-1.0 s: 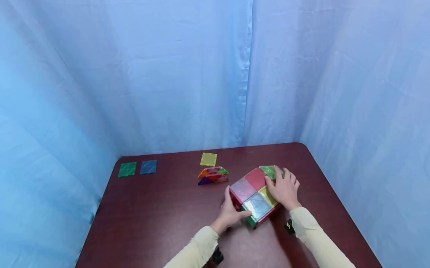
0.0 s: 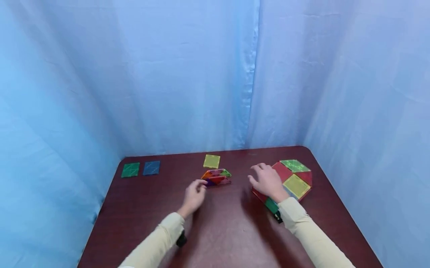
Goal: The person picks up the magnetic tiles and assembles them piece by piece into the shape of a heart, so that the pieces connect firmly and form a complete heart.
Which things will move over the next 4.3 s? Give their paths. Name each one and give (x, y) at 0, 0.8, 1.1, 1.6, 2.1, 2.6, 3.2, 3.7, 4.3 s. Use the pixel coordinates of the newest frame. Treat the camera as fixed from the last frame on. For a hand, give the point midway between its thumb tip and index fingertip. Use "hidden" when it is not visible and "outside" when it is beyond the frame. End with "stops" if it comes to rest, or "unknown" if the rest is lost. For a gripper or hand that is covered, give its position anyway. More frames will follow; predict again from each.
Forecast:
blue square magnetic tile: (152, 168) (151, 167) (151, 167) (151, 168) (171, 188) (176, 193) (194, 194) (205, 193) (206, 194)
purple, red and pink tile trapezoid: (216, 181) (213, 181) (212, 181) (217, 187) (222, 195) (223, 196) (222, 198) (219, 202) (220, 201)
left hand: (210, 184) (161, 175) (159, 175) (161, 176) (182, 197) (184, 192) (199, 192) (211, 191) (212, 191)
right hand: (253, 173) (222, 179) (222, 178) (226, 183) (231, 193) (234, 195) (232, 198) (229, 200) (228, 200)

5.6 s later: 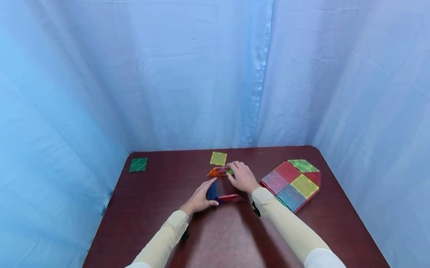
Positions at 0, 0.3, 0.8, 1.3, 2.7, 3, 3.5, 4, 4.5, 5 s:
green square magnetic tile: (138, 165) (138, 165) (138, 165) (138, 165) (141, 166) (142, 166) (167, 175) (176, 178) (204, 178) (227, 188)
orange, pink and green tile trapezoid: (221, 171) (220, 172) (227, 178) (224, 183) (228, 183) (228, 183) (228, 183) (228, 182) (227, 182) (237, 183)
left hand: (221, 189) (220, 189) (219, 189) (220, 189) (152, 167) (152, 170) (173, 183) (182, 178) (207, 176) (231, 185)
right hand: (230, 170) (228, 169) (234, 175) (231, 181) (241, 183) stops

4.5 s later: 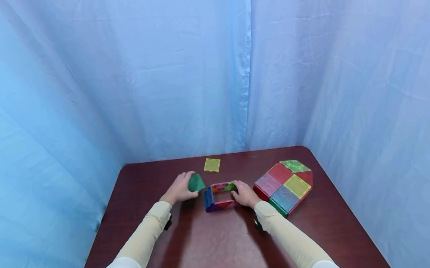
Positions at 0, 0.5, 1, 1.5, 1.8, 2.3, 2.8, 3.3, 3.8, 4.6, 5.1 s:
green square magnetic tile: (196, 183) (220, 192) (220, 191) (219, 193) (219, 193) (221, 192) (222, 193) (211, 196) (188, 203) stops
yellow square magnetic tile: (212, 165) (212, 165) (212, 165) (212, 165) (212, 165) (212, 165) (212, 165) (212, 165) (212, 165) (218, 174) (217, 186)
purple, red and pink tile trapezoid: (222, 205) (222, 205) (222, 205) (222, 205) (222, 205) (222, 205) (222, 205) (217, 208) (194, 215) stops
orange, pink and green tile trapezoid: (221, 187) (230, 187) (230, 186) (230, 187) (230, 187) (230, 186) (232, 187) (222, 190) (199, 195) stops
left hand: (200, 181) (225, 190) (226, 189) (225, 191) (224, 192) (226, 191) (227, 193) (216, 195) (195, 202) stops
right hand: (234, 187) (234, 187) (234, 187) (233, 187) (234, 187) (233, 187) (234, 187) (232, 184) (218, 173) (222, 176) (223, 185)

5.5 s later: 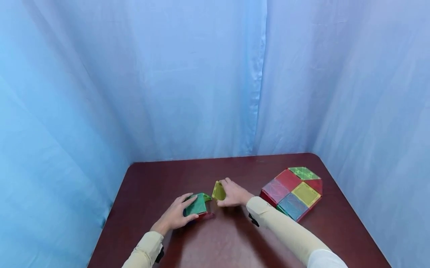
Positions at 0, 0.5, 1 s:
yellow square magnetic tile: (219, 191) (213, 204) hidden
right hand: (222, 192) (213, 202) unknown

